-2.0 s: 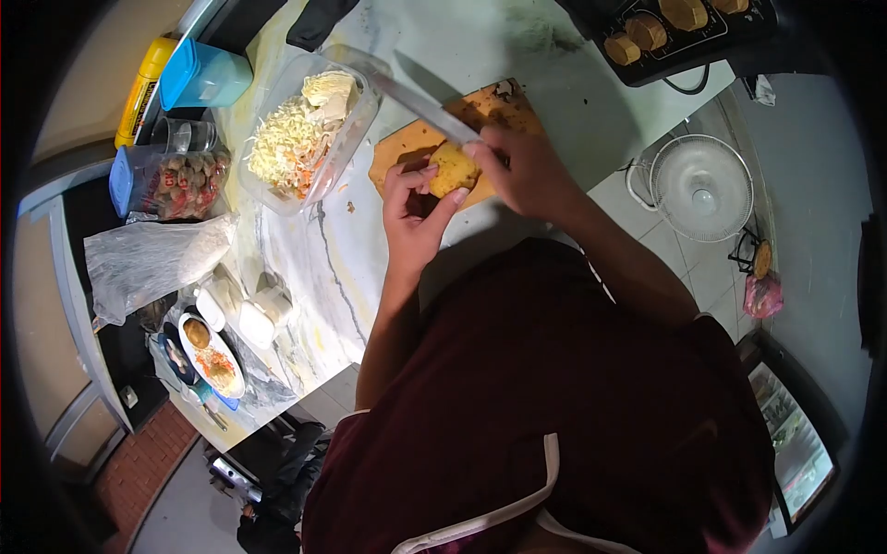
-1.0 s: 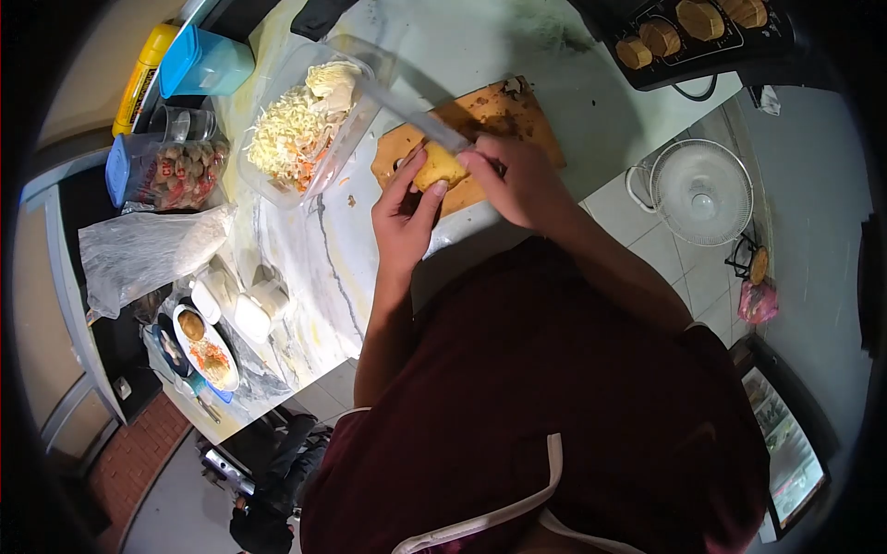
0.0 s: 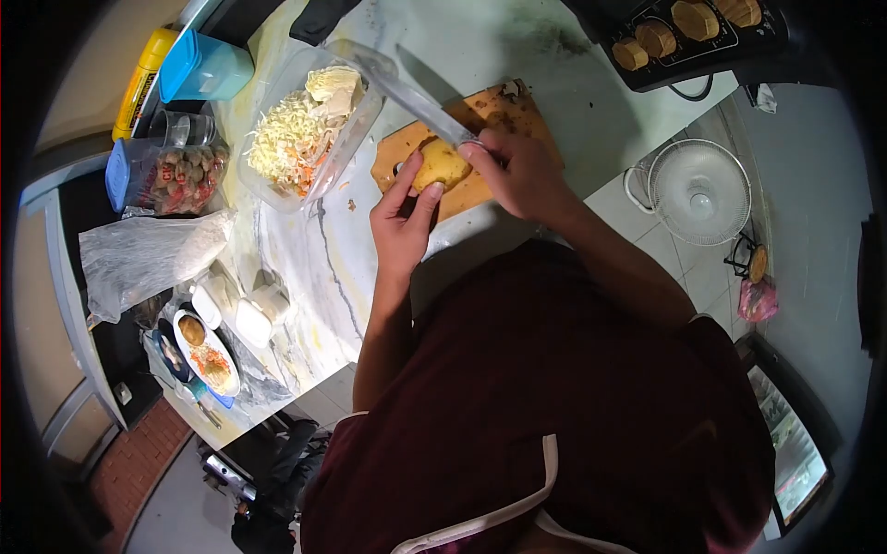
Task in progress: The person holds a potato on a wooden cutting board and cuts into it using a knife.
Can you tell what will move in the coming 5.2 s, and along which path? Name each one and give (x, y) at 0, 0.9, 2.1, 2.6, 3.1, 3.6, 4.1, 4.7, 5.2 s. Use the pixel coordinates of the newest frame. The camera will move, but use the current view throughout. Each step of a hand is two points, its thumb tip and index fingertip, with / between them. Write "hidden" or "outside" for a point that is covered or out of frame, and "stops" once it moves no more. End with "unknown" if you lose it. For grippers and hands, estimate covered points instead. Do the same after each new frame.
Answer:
large steel kitchen knife: (435, 116) (456, 110) (441, 109) (438, 112) (433, 116) (439, 116) stops
left hand: (439, 189)/(422, 158) (438, 184)/(419, 151) (440, 179)/(420, 148) (450, 180)/(421, 157) (451, 183)/(427, 157) (455, 184)/(432, 157) (461, 184)/(436, 156) (453, 194)/(429, 163) (442, 196)/(422, 164)

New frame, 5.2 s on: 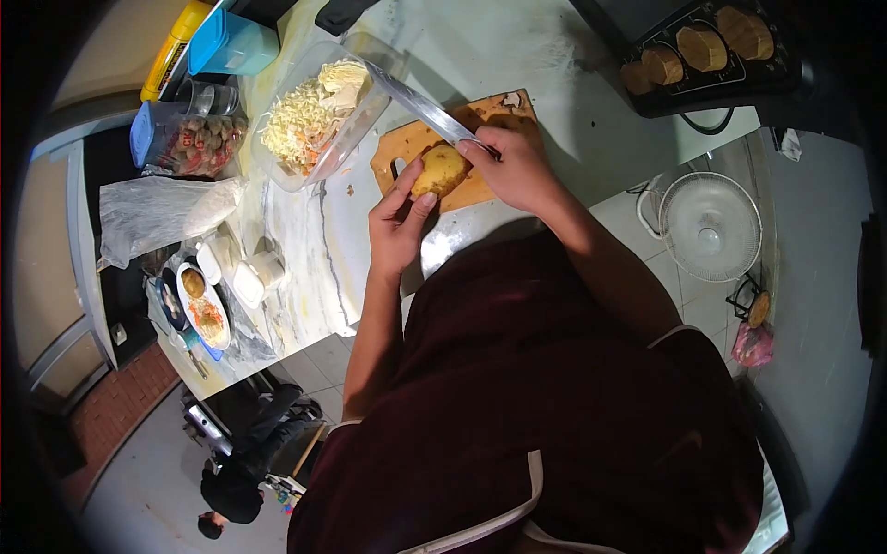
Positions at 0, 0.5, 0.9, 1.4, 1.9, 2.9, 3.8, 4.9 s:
yellow-brown potato: (439, 170) (438, 168) (438, 167) (444, 161) (451, 164) (457, 163) (458, 159) (452, 155)
large steel kitchen knife: (441, 120) (451, 119) (451, 115) (474, 106) (444, 122) (443, 124) (454, 112) (450, 111)
left hand: (429, 195)/(416, 162) (425, 187)/(419, 156) (422, 184)/(419, 153) (426, 174)/(421, 149) (449, 181)/(435, 148) (456, 181)/(443, 149) (452, 175)/(441, 146) (445, 170)/(432, 146)
right hand: (461, 145)/(475, 158) (466, 148)/(476, 160) (465, 147)/(480, 163) (480, 135)/(493, 153) (470, 151)/(478, 162) (476, 154)/(490, 160) (481, 142)/(493, 148) (475, 141)/(483, 152)

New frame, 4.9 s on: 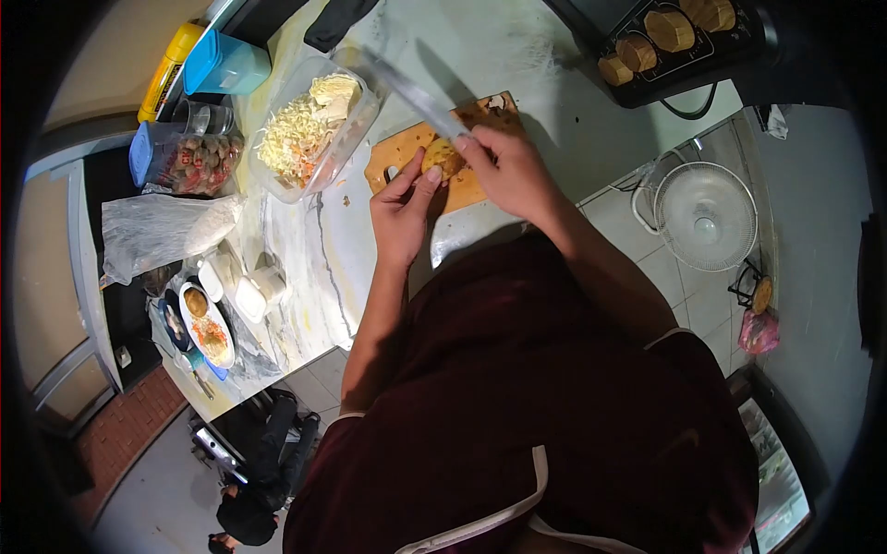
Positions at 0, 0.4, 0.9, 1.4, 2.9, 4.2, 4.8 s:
left hand: (436, 173)/(423, 151) (435, 177)/(421, 156) (433, 180)/(421, 159) (438, 187)/(423, 163) (446, 183)/(428, 158) (440, 183)/(423, 157) (431, 192)/(419, 162)

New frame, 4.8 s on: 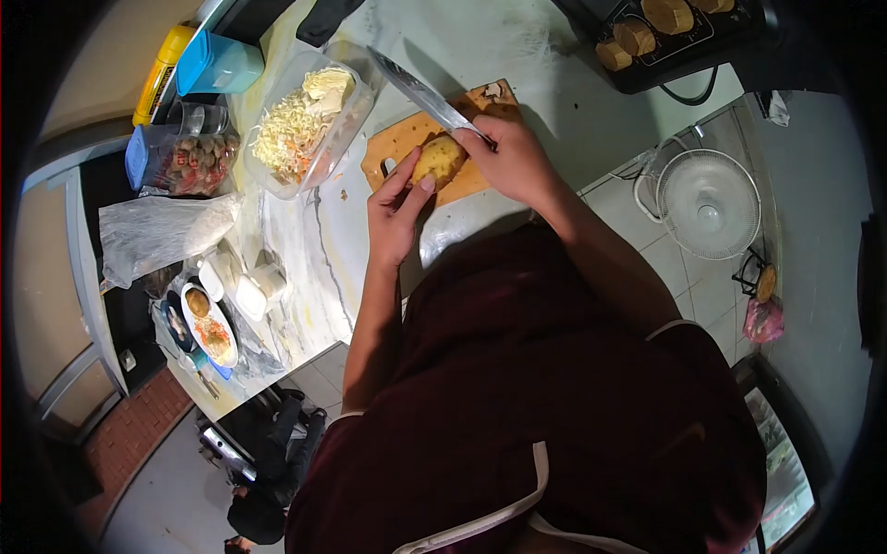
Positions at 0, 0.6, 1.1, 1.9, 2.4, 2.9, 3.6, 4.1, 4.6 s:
large steel kitchen knife: (441, 111) (439, 113) (436, 117) (440, 116) (441, 119) (437, 121) (445, 119) (469, 96) (453, 111)
right hand: (458, 132)/(475, 146) (457, 138)/(468, 150) (454, 143)/(466, 152) (457, 137)/(474, 151) (458, 139)/(473, 149) (457, 146)/(475, 154) (464, 141)/(476, 151) (483, 122)/(481, 126) (467, 137)/(478, 145)

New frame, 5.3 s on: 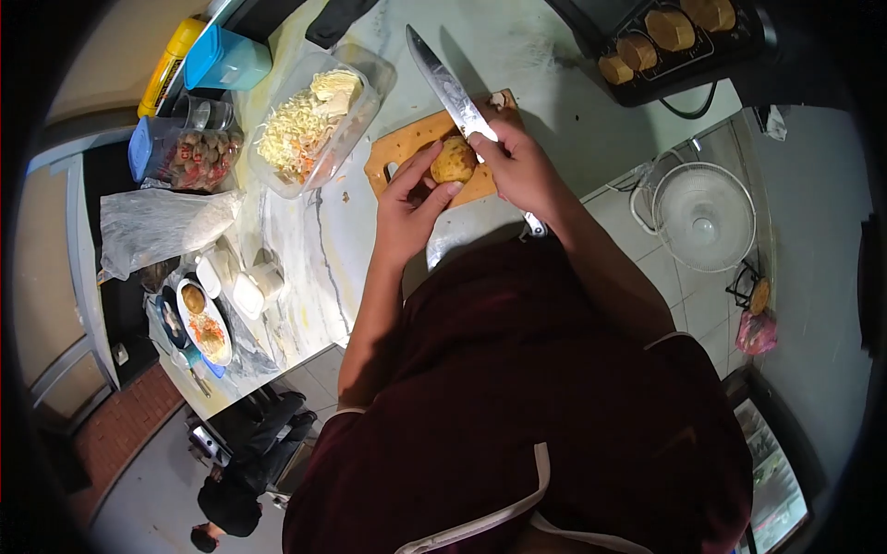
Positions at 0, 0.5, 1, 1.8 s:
yellow-brown potato: (453, 161) (431, 166) (437, 168) (449, 169)
large steel kitchen knife: (466, 115) (427, 112) (422, 122) (427, 124)
left hand: (455, 188)/(438, 145) (440, 186)/(418, 153) (450, 184)/(421, 154) (462, 187)/(432, 152)
right hand: (473, 139)/(477, 149) (445, 138)/(454, 146) (460, 146)/(470, 158) (465, 152)/(481, 155)

